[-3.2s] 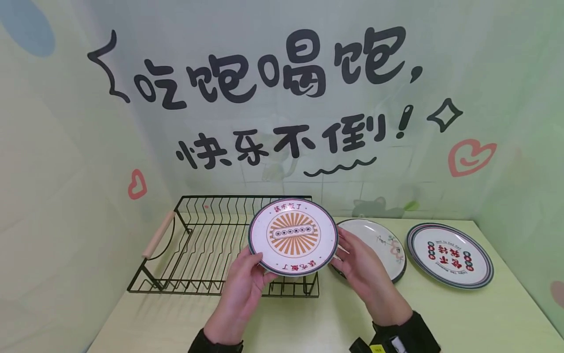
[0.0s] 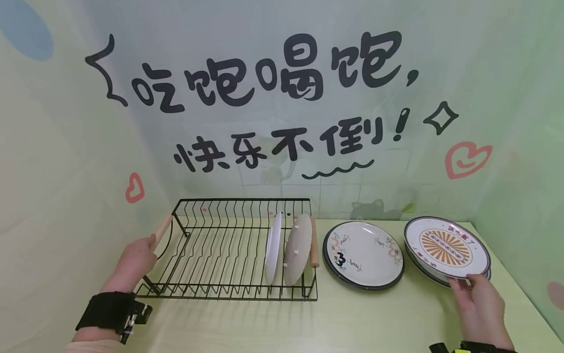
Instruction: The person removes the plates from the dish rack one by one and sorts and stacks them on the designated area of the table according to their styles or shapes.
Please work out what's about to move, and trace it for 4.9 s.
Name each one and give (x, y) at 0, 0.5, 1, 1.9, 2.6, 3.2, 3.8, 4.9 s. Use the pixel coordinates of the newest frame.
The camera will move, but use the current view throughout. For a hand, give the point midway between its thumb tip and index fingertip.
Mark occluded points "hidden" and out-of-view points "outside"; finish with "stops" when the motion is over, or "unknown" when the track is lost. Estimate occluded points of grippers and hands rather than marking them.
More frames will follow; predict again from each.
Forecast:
white plate with orange sunburst: (447, 248) (455, 259) (451, 260) (449, 255) stops
left hand: (154, 242) (154, 241) (155, 242) (154, 242) (154, 242) (154, 242) (154, 242) (165, 237)

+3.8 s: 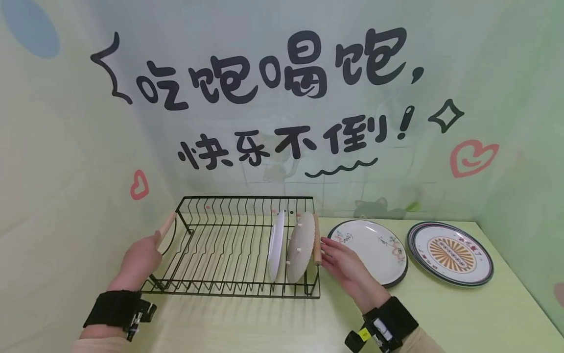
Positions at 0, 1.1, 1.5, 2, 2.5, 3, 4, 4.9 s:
white plate with teal and red rim: (277, 246) (277, 246) (277, 246) (277, 243) (279, 242) (270, 244) (258, 218) (277, 223)
left hand: (158, 239) (169, 234) (225, 228) (267, 238) (276, 239) (262, 236) (235, 224) (250, 228)

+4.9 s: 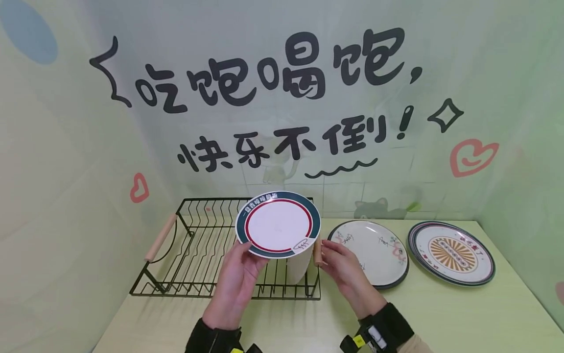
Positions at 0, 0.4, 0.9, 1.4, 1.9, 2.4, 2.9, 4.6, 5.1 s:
white plate with teal and red rim: (278, 225) (287, 229) (297, 233) (298, 237) (306, 237) (309, 238) (317, 236) hidden (457, 252)
left hand: (250, 230) (257, 234) (265, 237) (269, 240) (210, 215) (169, 232) (159, 240) stops
right hand: (318, 241) (333, 228) (327, 230) (330, 234) (336, 236) (339, 236) (346, 237) unknown

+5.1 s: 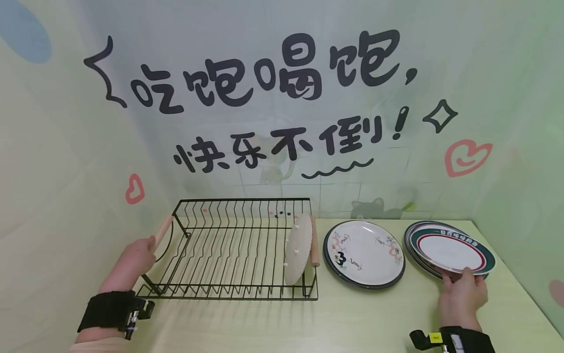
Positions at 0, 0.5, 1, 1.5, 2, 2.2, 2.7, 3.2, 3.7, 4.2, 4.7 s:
left hand: (155, 243) (155, 242) (154, 243) (154, 243) (154, 243) (155, 243) (155, 243) (154, 243) (154, 242) (153, 243) (213, 227)
right hand: (460, 260) (459, 269) (460, 271) (458, 272) (457, 275) (458, 273) (412, 248) (324, 240) (311, 243) stops

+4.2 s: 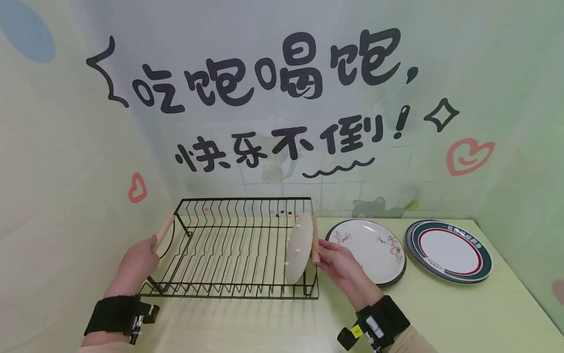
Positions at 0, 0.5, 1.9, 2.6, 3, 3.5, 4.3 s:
round woven bamboo tray: (299, 248) (299, 248) (300, 242) (282, 244) (276, 244) (278, 236) (263, 229)
left hand: (155, 242) (214, 226) (298, 235) (264, 228) (257, 227) (262, 223) (233, 223)

